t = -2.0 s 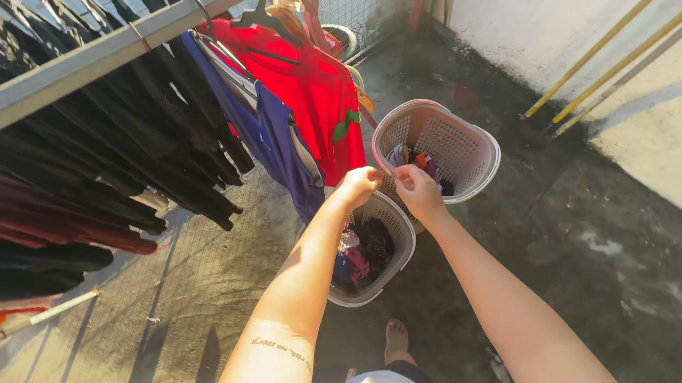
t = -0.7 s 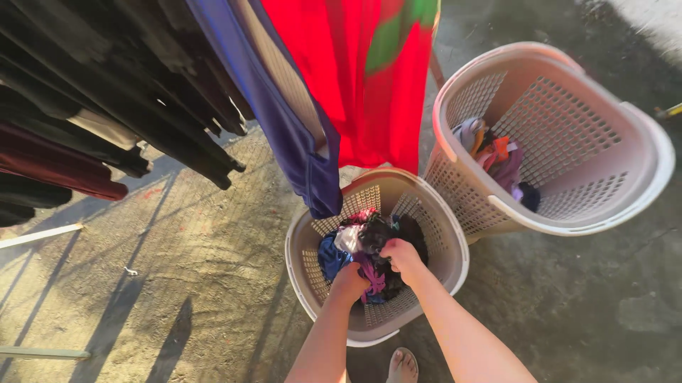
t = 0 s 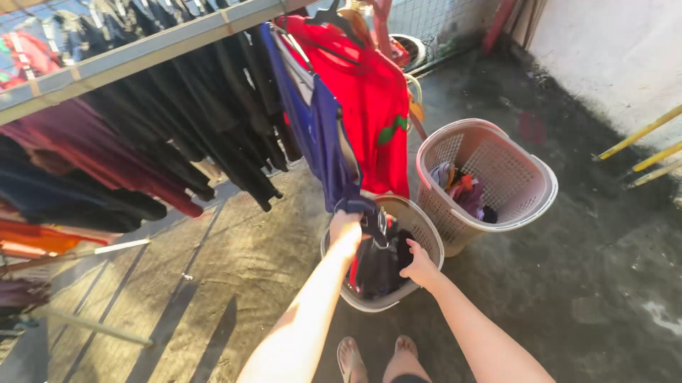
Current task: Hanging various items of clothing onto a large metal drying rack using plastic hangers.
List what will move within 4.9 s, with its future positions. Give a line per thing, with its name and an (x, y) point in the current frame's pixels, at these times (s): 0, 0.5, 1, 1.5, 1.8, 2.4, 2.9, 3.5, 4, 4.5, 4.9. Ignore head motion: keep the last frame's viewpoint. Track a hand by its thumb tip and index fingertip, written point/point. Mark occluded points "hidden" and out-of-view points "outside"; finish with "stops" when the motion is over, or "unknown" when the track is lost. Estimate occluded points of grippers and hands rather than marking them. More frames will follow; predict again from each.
black jersey with red trim: (373, 253) (353, 254) (272, 306) (163, 375) outside outside outside outside outside outside outside
left hand: (359, 210)/(361, 213) (341, 238)/(343, 222) (171, 273)/(182, 281) (94, 365)/(101, 351) outside outside outside outside outside outside outside
right hand: (402, 274)/(409, 240) (375, 206)/(366, 216) (248, 273)/(241, 282) (99, 351)/(117, 332) (108, 309)/(88, 292) (21, 339)/outside outside outside outside outside outside

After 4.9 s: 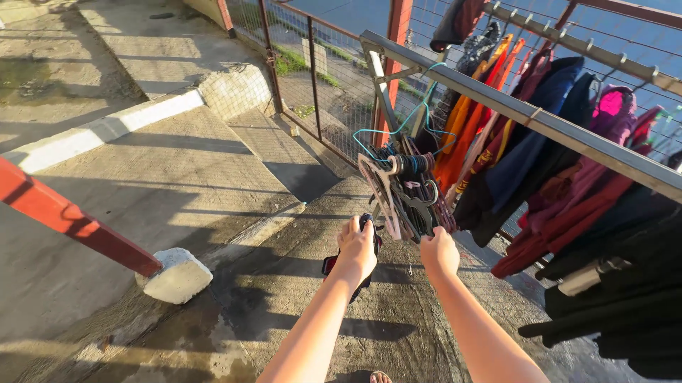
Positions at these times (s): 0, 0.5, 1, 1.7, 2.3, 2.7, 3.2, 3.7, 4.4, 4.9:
black jersey with red trim: (352, 264) (391, 339) outside outside outside outside outside outside outside outside
wide gray plastic hanger: (418, 207) (504, 320) outside outside outside outside outside outside outside outside
left hand: (364, 249)/(368, 221) (421, 294)/(425, 256) outside outside outside outside outside outside outside outside
right hand: (430, 237)/(437, 231) outside/(562, 380) outside outside outside outside outside outside outside outside

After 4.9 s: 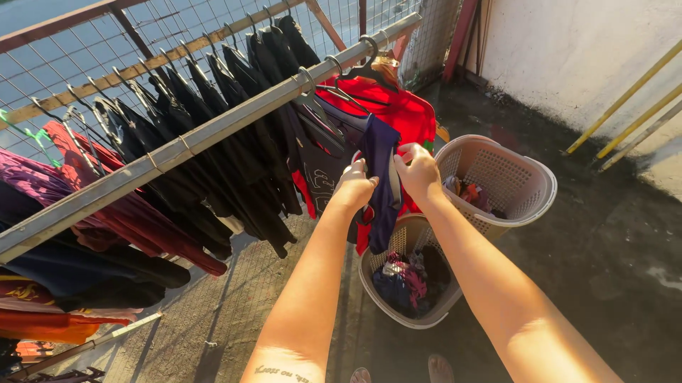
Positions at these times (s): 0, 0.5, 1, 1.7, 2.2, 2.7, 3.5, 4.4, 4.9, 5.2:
black jersey with red trim: (330, 165) (331, 180) stops
dark olive shirt with orange flowers: hidden hidden hidden (421, 294) (420, 275) (445, 244) (403, 275) outside outside outside
navy blue jersey on hanger: (378, 170) (382, 190) stops
left hand: (377, 178)/(362, 160) (433, 193)/(431, 186) (437, 243)/(434, 241) (406, 302)/(407, 303) (432, 297)/(412, 289) (437, 256)/(428, 252) (359, 286)/(347, 280) outside outside outside
right hand: (396, 156)/(403, 149) (444, 182)/(440, 182) (452, 225)/(448, 225) (415, 291)/(425, 283) (420, 273)/(418, 268) (449, 217)/(439, 210) (401, 223)/(390, 221) (337, 300)/(323, 312) (231, 368)/(178, 376) outside

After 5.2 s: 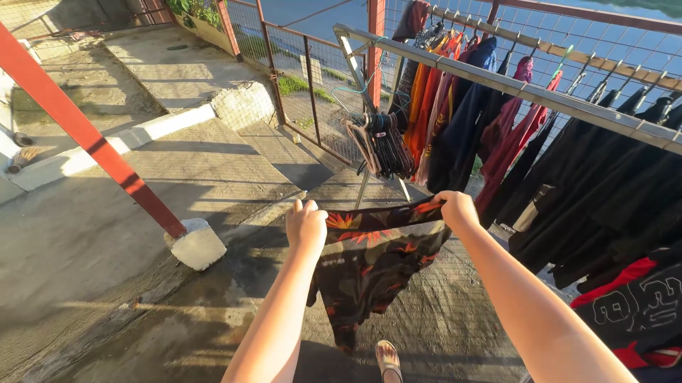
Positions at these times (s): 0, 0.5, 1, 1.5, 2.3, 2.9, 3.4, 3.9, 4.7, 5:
dark olive shirt with orange flowers: (373, 261) (355, 232) (328, 173) (337, 198) (345, 214) (405, 236) (515, 306) (523, 312) (522, 279) (490, 286)
thin black plastic hanger: hidden hidden (380, 172) (383, 170) (395, 185) (484, 234) (621, 292) (592, 250) outside outside
left hand: (321, 216)/(323, 217) (327, 180)/(325, 176) (329, 180)/(327, 165) (333, 185)/(327, 170) (349, 185)/(359, 169) (439, 207)/(459, 199) (542, 237)/(584, 238) (535, 221)/(561, 220) (634, 236)/(673, 234) (603, 225)/(633, 221)
right hand: (447, 206)/(432, 201) (378, 192)/(375, 188) (379, 172)/(377, 169) (378, 172)/(382, 171) (397, 183)/(405, 184) (486, 230)/(495, 229) (559, 354)/(576, 323) outside/(665, 348) (553, 283)/(558, 277) (523, 278)/(536, 267)

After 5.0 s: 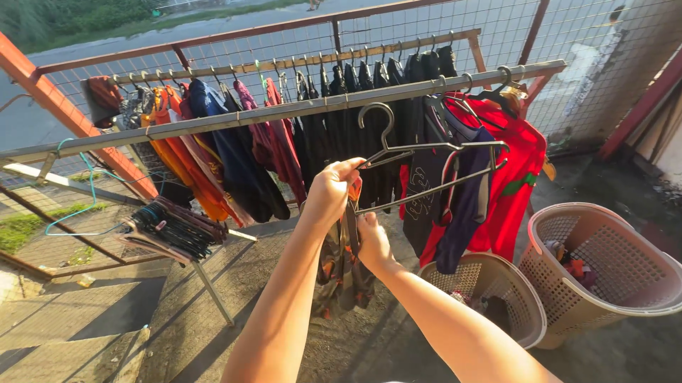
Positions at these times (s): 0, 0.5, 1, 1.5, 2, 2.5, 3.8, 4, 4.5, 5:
dark olive shirt with orange flowers: (343, 261) (334, 262) (348, 226) (399, 235) (420, 201) (420, 187) (426, 150) (423, 139) (428, 159) (425, 155)
thin black plastic hanger: (405, 163) (309, 195) (348, 157) (395, 142) (425, 118) (424, 123) (424, 122) (426, 118) (433, 119) (437, 118)
navy blue jersey on hanger: (467, 191) (467, 191) (467, 191) (467, 191) (467, 191) (467, 191) (495, 160) (511, 147) (498, 154) (501, 158)
left hand: (352, 177)/(362, 162) (254, 217)/(273, 196) (310, 170)/(319, 156) (364, 170)/(342, 133) (423, 158)/(407, 137) (430, 138)/(418, 122) (473, 149)/(460, 131) (466, 141)/(454, 127) (450, 145)/(441, 138) (453, 146)/(439, 138)
right hand: (354, 237)/(354, 223) (395, 190)/(379, 179) (399, 168)/(395, 131) (433, 166)/(440, 164) (433, 135)/(437, 142) (428, 148)/(433, 149) (500, 136)/(507, 128) (468, 136)/(476, 128) (465, 148)/(471, 152) (465, 150)/(473, 153)

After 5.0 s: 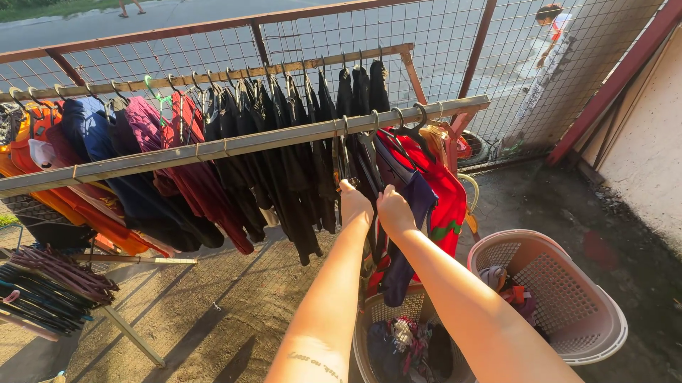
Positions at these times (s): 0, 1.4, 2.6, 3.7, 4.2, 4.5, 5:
dark olive shirt with orange flowers: (343, 191) (359, 294) stops
navy blue jersey on hanger: (410, 213) (384, 219) stops
beige laundry basket: (413, 338) (413, 338) (413, 338) (413, 338) (439, 370) (420, 375) (414, 370)
left hand: (359, 193)/(345, 182) (385, 267)/(372, 242) (401, 361)/(399, 362) (412, 362)/(401, 339) (425, 351)/(416, 335) (425, 364)/(411, 345) (411, 373)/(399, 360)
right hand: (378, 194)/(388, 197) (416, 256)/(418, 245) (430, 362)/(428, 353) outside outside (421, 369)/(426, 369) outside/(406, 380)

